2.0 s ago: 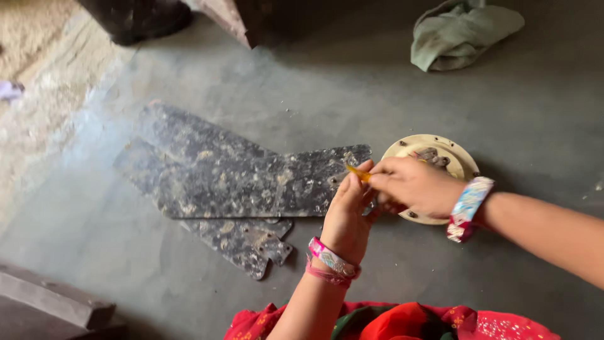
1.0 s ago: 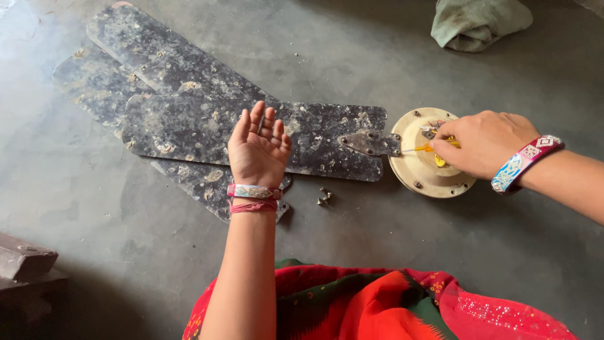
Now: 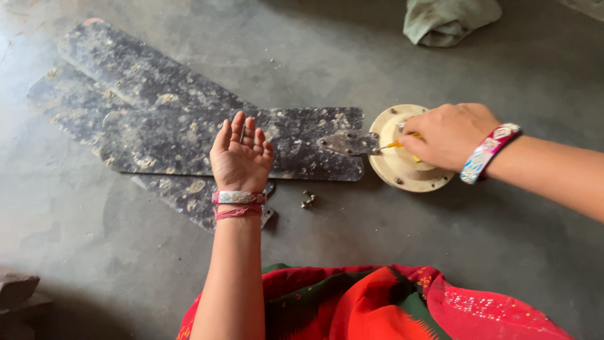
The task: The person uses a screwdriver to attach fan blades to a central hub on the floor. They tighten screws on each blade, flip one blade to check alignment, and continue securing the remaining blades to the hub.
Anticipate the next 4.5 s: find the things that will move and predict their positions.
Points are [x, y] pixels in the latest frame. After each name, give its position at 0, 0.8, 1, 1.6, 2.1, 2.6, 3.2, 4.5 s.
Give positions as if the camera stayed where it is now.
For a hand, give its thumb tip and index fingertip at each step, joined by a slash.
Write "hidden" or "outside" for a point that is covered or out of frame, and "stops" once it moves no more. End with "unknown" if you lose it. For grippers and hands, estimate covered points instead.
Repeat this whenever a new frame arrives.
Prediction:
yellow-handled screwdriver: [398, 144] [394, 139] [390, 140] [387, 142] [388, 135] [394, 129] [388, 140] [389, 141]
small dark metal screw: [243, 133] [253, 133] [256, 132] [264, 132] [266, 133] stops
left hand: [224, 122]/[240, 115] [237, 119]/[253, 114] [241, 119]/[257, 115] [251, 120]/[266, 116] [253, 120]/[267, 117] stops
right hand: [406, 138]/[410, 141] [403, 139]/[407, 136] [411, 142]/[402, 137] [402, 130]/[409, 139] [402, 132]/[399, 129] [406, 128]/[397, 127] [404, 136]/[404, 139] [400, 136]/[412, 140]

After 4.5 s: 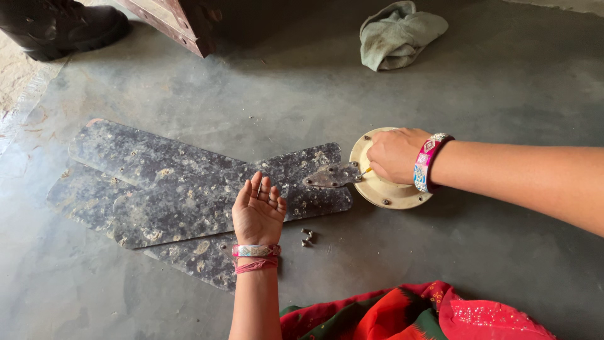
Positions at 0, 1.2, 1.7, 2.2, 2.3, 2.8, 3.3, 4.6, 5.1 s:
yellow-handled screwdriver: [368, 171] [366, 170] [361, 152] [367, 167] [367, 168] [367, 167] [369, 173] [366, 169] [365, 168]
right hand: [377, 165]/[389, 165] [382, 170]/[374, 164] [377, 157]/[367, 155] [372, 154]/[373, 155] [372, 155]/[374, 156] [375, 164]/[364, 159] [377, 178]/[388, 167] [379, 168]/[383, 159] [382, 163]/[382, 163]

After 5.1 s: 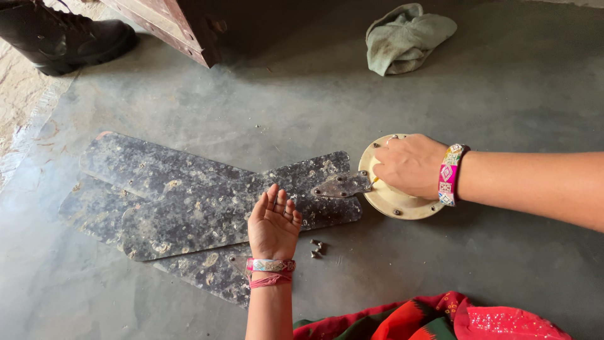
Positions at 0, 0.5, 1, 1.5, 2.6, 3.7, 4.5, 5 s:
yellow-handled screwdriver: [376, 179] [372, 186] [384, 181] [379, 182] [382, 184] [385, 174] [396, 180] [372, 197]
left hand: [263, 194]/[275, 187] [263, 195]/[275, 186] [262, 196]/[274, 187] [263, 196]/[274, 188] [263, 195]/[276, 187] [265, 182]/[275, 174] [360, 194]/[357, 192] [314, 249]/[314, 247]
right hand: [393, 174]/[393, 174] [393, 184]/[393, 182] [395, 181]/[399, 174] [396, 178]/[389, 176] [395, 176]/[385, 174] [400, 175]/[394, 163] [413, 181]/[402, 167] [386, 194]/[382, 186]

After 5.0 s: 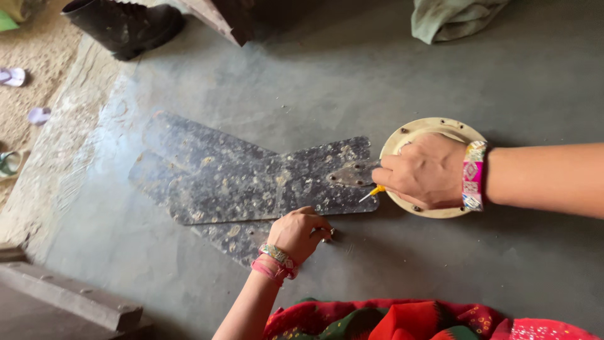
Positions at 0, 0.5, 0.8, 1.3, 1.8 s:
yellow-handled screwdriver: [378, 190] [364, 182] [328, 174] [374, 213] [489, 207]
left hand: [327, 232]/[329, 230] [301, 232]/[303, 218] [322, 268]/[292, 210] [227, 327]/[190, 263] [226, 290]/[186, 231]
right hand: [395, 188]/[392, 178] [385, 169]/[388, 163] [358, 162]/[362, 141] [399, 209]/[412, 190] [508, 215]/[511, 200]

